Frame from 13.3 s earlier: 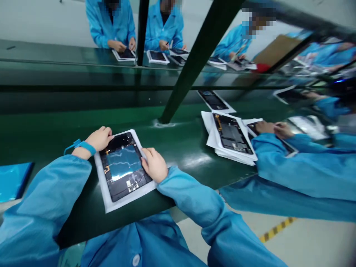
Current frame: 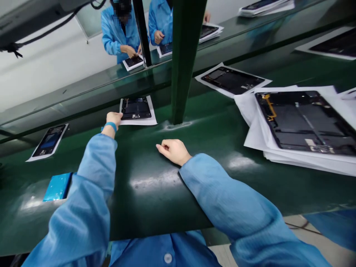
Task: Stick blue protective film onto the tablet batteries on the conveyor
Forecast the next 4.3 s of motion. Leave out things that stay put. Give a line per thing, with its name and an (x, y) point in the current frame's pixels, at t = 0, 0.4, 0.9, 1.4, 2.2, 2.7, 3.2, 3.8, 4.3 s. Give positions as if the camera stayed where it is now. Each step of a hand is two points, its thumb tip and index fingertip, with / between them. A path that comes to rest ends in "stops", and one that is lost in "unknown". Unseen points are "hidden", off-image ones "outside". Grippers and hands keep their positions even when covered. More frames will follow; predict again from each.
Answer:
open black tablet on white sheet: (136, 108) (120, 165) (117, 176) stops
blue protective film: hidden hidden (66, 182) (59, 189) (94, 171) (79, 169) (64, 168) (87, 197) (110, 203)
pale blue backing sheet: hidden hidden hidden (59, 189) (95, 173) (99, 175) hidden hidden hidden
left hand: (122, 112)/(119, 113) (102, 179)/(104, 177) (81, 182)/(72, 183) (58, 185)/(60, 187) (98, 181)/(101, 181) unknown
right hand: (157, 145)/(166, 152) (159, 147)/(168, 154) (159, 150)/(170, 152) (157, 148)/(167, 151) (93, 189)/(102, 179) (111, 186)/(120, 183) unknown

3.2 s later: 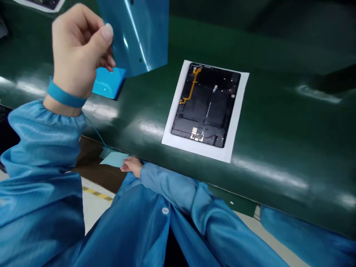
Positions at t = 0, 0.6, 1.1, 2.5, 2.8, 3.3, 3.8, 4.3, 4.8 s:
blue protective film: (136, 33) (187, 109) (196, 134) (225, 114) (225, 115) (224, 115) (221, 115) stops
left hand: (117, 24)/(111, 33) (202, 143)/(201, 140) (190, 126)/(190, 127) (188, 127)/(185, 128) stops

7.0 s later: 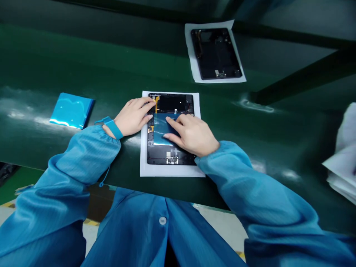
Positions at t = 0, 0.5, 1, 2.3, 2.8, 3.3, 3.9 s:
open black tablet on white sheet: (171, 129) (171, 129) (170, 129) (225, 26) (229, 51) (228, 47) (228, 47)
blue protective film: (169, 129) (173, 129) (172, 128) (227, 28) (230, 49) (229, 44) (229, 44)
open black tablet on white sheet: (216, 53) (216, 53) (216, 53) (216, 53) (181, 31) (171, 24) (174, 132)
left hand: (150, 116)/(156, 103) (150, 115)/(155, 102) (153, 104)/(155, 98) (149, 58)/(141, 57) (160, 61)/(153, 61) (137, 53)/(134, 58) (94, 112)/(85, 111)
right hand: (165, 137)/(167, 120) (181, 130)/(181, 115) (191, 149)/(185, 137) (250, 48)/(240, 61) (253, 51)/(259, 52) (205, 65)/(190, 79) (194, 147)/(188, 138)

